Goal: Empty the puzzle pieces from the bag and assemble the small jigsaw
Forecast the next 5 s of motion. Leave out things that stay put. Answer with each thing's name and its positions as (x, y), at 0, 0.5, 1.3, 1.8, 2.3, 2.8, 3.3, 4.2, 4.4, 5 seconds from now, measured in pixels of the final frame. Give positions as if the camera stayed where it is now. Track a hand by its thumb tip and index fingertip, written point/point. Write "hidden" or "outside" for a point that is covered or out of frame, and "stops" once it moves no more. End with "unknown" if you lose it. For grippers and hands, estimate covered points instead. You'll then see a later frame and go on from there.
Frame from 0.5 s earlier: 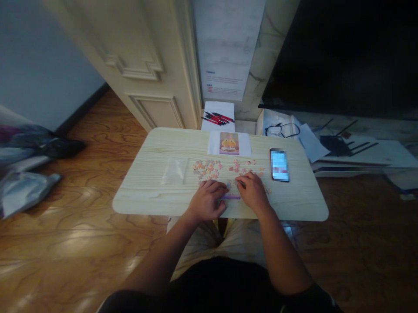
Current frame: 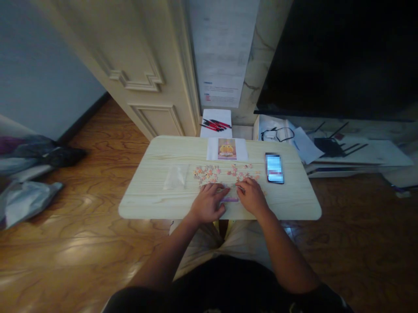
right hand: (239, 188)/(235, 186) (238, 190)/(233, 187) (236, 196)/(228, 192) (236, 195)/(229, 190) (242, 189)/(236, 186) (237, 188)/(234, 186) stops

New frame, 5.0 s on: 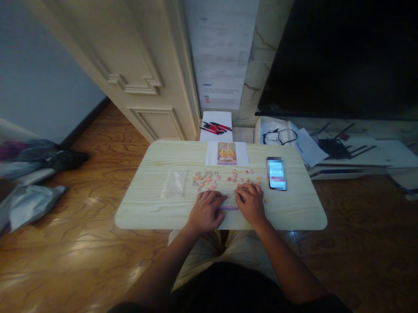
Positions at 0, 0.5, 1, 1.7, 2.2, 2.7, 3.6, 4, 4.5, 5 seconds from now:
left hand: (221, 213)/(228, 198) (222, 214)/(229, 199) (222, 214)/(229, 198) (222, 214)/(231, 199) (222, 215)/(230, 198) (228, 212)/(229, 196) (220, 212)/(220, 212) (219, 205)/(221, 200) (221, 206)/(223, 200) (224, 210)/(228, 200)
right hand: (238, 194)/(235, 192) (237, 194)/(234, 193) (237, 194)/(234, 193) (237, 194)/(234, 193) (238, 194)/(235, 192) (242, 197)/(236, 193) (242, 189)/(237, 186) (256, 194)/(254, 193) (261, 195)/(256, 191) (250, 197)/(245, 195)

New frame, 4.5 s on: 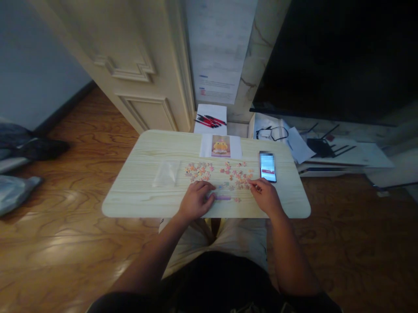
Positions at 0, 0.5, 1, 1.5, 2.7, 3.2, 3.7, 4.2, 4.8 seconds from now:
small jigsaw piece: hidden (239, 184) (227, 185) (226, 184) (228, 180) (228, 180) (228, 182) hidden hidden
left hand: (213, 196)/(216, 190) (216, 200)/(220, 190) (217, 203)/(224, 189) (218, 203)/(223, 190) (220, 210)/(228, 194) (219, 211)/(228, 195) (219, 204)/(222, 190) stops
right hand: (252, 186)/(248, 182) (242, 188)/(237, 186) (230, 190)/(228, 190) (228, 187)/(225, 188) (231, 181)/(229, 181) (231, 181)/(229, 182) (230, 184)/(229, 183) (237, 184)/(233, 182) (247, 184)/(242, 181)

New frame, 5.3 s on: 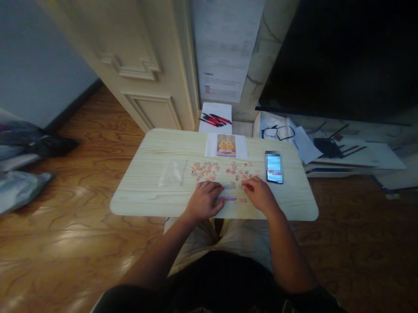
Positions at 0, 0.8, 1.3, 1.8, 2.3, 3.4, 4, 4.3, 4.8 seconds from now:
small jigsaw piece: hidden hidden hidden hidden hidden (216, 158) (227, 179) (225, 181) (228, 177)
left hand: (223, 200)/(226, 190) (224, 202)/(227, 190) (210, 199)/(212, 191) (189, 197)/(190, 189) (200, 194)/(202, 188) (213, 198)/(217, 193) (230, 209)/(233, 198) stops
right hand: (245, 187)/(241, 186) (235, 185)/(233, 183) (220, 188)/(211, 185) (204, 175)/(200, 174) (225, 176)/(221, 173) (219, 164)/(214, 159) (231, 180)/(226, 180) (229, 182)/(225, 182) (231, 180)/(228, 181)

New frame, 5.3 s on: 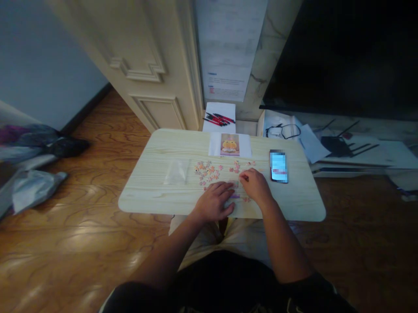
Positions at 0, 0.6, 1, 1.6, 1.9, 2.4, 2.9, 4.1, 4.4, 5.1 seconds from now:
left hand: (233, 206)/(236, 193) (235, 202)/(237, 185) (227, 195)/(230, 187) (225, 196)/(229, 190) (227, 198)/(232, 188) (228, 199)/(234, 188) (227, 199)/(233, 189) (229, 201)/(235, 188) (230, 202)/(235, 189) (231, 198)/(232, 197)
right hand: (241, 178)/(239, 177) (240, 181)/(235, 180) (238, 185)/(236, 182) (241, 185)/(238, 181) (242, 185)/(239, 180) (245, 184)/(241, 180) (256, 182)/(251, 179) (253, 180)/(250, 179) (252, 178)/(248, 177) (234, 175)/(229, 172)

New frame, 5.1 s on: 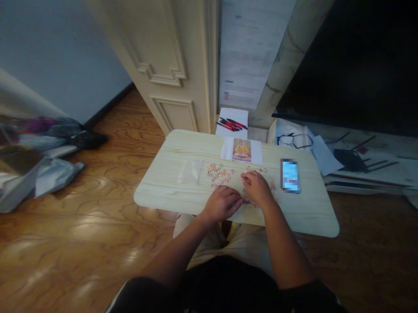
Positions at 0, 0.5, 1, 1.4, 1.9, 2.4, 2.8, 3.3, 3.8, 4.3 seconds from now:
left hand: (241, 203)/(243, 202) (203, 190)/(204, 186) (220, 194)/(222, 187) (246, 196)/(248, 188) (244, 194)/(246, 188) (242, 197)/(246, 191) (243, 201)/(248, 192) (242, 204)/(249, 192) (245, 202)/(247, 188) (243, 198)/(243, 189)
right hand: (245, 180)/(240, 177) (236, 182)/(231, 181) (260, 182)/(257, 180) (281, 191)/(275, 187) (283, 197)/(280, 195) (284, 195)/(279, 193) (280, 188)/(276, 186) (270, 197)/(271, 194) (246, 173)/(239, 166) (239, 170)/(232, 162)

